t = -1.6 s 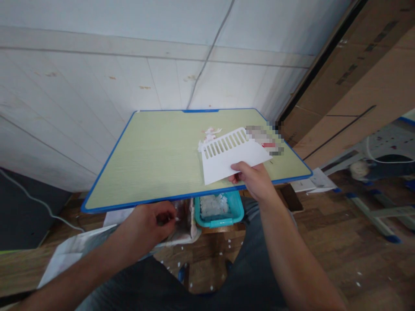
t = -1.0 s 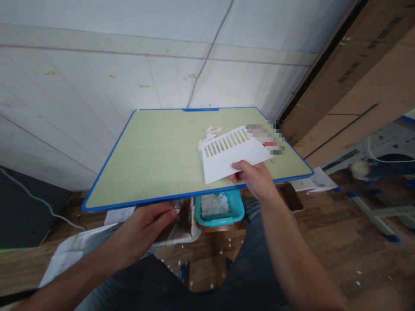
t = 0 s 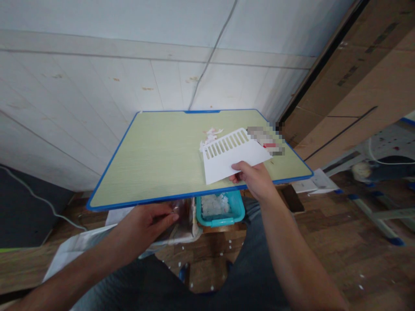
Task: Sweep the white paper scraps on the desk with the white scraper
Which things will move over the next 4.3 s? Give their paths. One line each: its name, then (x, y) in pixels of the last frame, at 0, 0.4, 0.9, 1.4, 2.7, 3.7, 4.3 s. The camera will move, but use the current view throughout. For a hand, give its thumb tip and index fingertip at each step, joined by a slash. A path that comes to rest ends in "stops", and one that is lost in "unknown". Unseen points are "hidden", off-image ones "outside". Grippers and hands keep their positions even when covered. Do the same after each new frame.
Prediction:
white slotted plastic scraper: (233, 155) (238, 151) (265, 142) (219, 119) (234, 106) (232, 114) (242, 126)
long white paper strip: hidden hidden hidden hidden (214, 129) (220, 139) (219, 141)
left hand: (179, 215)/(168, 232) (203, 205)/(200, 215) (206, 174)/(203, 184) (169, 121)/(168, 125) (175, 128)/(175, 128) stops
right hand: (232, 166)/(234, 164) (234, 161)/(238, 161) (256, 150)/(255, 151) (214, 131)/(216, 141) (228, 118)/(229, 122) (233, 121)/(233, 126) (234, 131)/(237, 136)

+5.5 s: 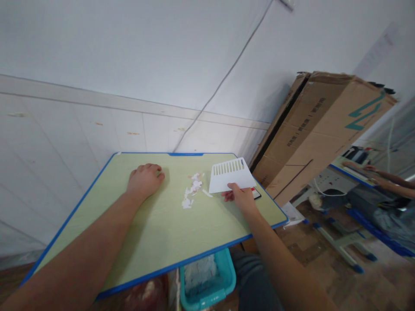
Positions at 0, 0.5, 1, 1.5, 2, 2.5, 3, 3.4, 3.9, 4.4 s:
white slotted plastic scraper: (231, 175) (232, 181) (236, 188) (241, 191) (241, 192) (239, 192) (235, 202) (232, 206) (231, 211) (229, 209)
long white paper strip: (207, 193) (209, 202) (209, 210) (213, 216) (213, 221) (212, 224) (207, 229) (207, 234) (207, 243) (209, 244)
right hand: (225, 182)/(227, 187) (227, 188)/(228, 191) (229, 196)/(231, 204) (236, 199)/(236, 205) (239, 200)/(239, 206) (237, 202)/(238, 208) (232, 212)/(235, 228) (229, 211)/(234, 228) (231, 214)/(230, 231) (226, 217)/(232, 235)

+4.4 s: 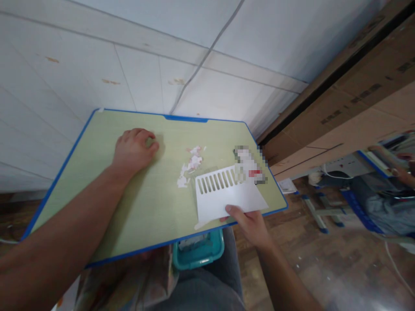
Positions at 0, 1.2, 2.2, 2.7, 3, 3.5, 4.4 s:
white slotted plastic scraper: (227, 194) (240, 198) (220, 172) (221, 175) (229, 176) (231, 185) (229, 195)
thin white paper strip: hidden hidden hidden hidden (192, 193) (198, 207) (210, 226)
right hand: (222, 205)/(226, 219) (234, 210)/(237, 225) (213, 183)/(212, 189) (216, 185)/(216, 195) (222, 187)/(221, 194) (226, 196)/(226, 211) (226, 207)/(229, 218)

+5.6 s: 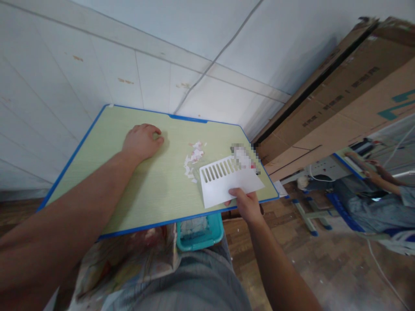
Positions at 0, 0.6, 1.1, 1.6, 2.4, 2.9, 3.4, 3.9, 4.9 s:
white slotted plastic scraper: (228, 181) (223, 166) (224, 169) (219, 173) (221, 172) (219, 164) (221, 169) (218, 172) (221, 159)
small square white paper scrap: (195, 181) (194, 184) (195, 195) (195, 205) hidden hidden hidden hidden hidden
small square white paper scrap: hidden hidden hidden hidden hidden (192, 188) (193, 197) (197, 207) hidden
right hand: (228, 190)/(230, 198) (217, 174)/(217, 185) (221, 179)/(221, 189) (218, 184)/(220, 188) (221, 183)/(222, 186) (215, 173)/(215, 180) (217, 179)/(218, 185) (218, 183)/(220, 188) (213, 166)/(215, 174)

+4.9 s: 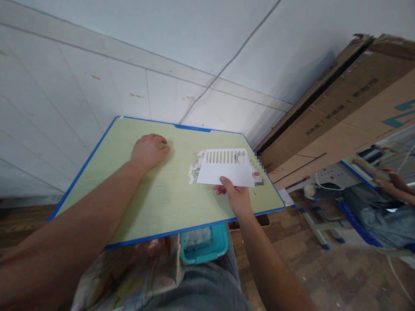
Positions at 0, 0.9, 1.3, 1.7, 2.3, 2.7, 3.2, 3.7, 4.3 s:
white slotted plastic scraper: (226, 168) (223, 167) (224, 169) (224, 170) (224, 173) (224, 175) (222, 178) (225, 181) (222, 186)
small square white paper scrap: (191, 181) (194, 186) (195, 192) (196, 196) (196, 201) (195, 201) (197, 206) (199, 212) (201, 220)
left hand: (166, 147)/(166, 145) (166, 146)/(166, 145) (166, 147)/(165, 145) (166, 146)/(165, 144) (166, 146)/(165, 144) (165, 150)/(163, 145) (137, 177)/(130, 164) (141, 174)/(134, 164) (141, 176)/(135, 166)
right hand: (217, 175)/(219, 183) (215, 174)/(216, 182) (219, 179)/(219, 185) (220, 180)/(221, 186) (219, 183)/(221, 191) (216, 185)/(219, 192) (218, 187)/(220, 193) (222, 192)/(223, 199) (222, 198)/(225, 202)

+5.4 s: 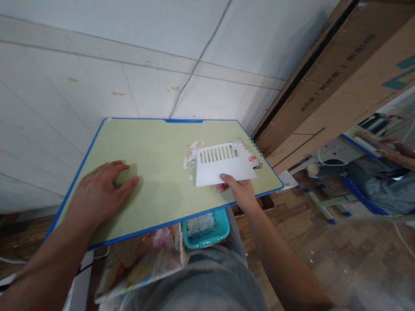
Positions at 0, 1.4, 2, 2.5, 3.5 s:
white slotted plastic scraper: (223, 165) (216, 161) (222, 165) (221, 171) (221, 173)
small square white paper scrap: (191, 178) (194, 188) (198, 193) (202, 201) (209, 209)

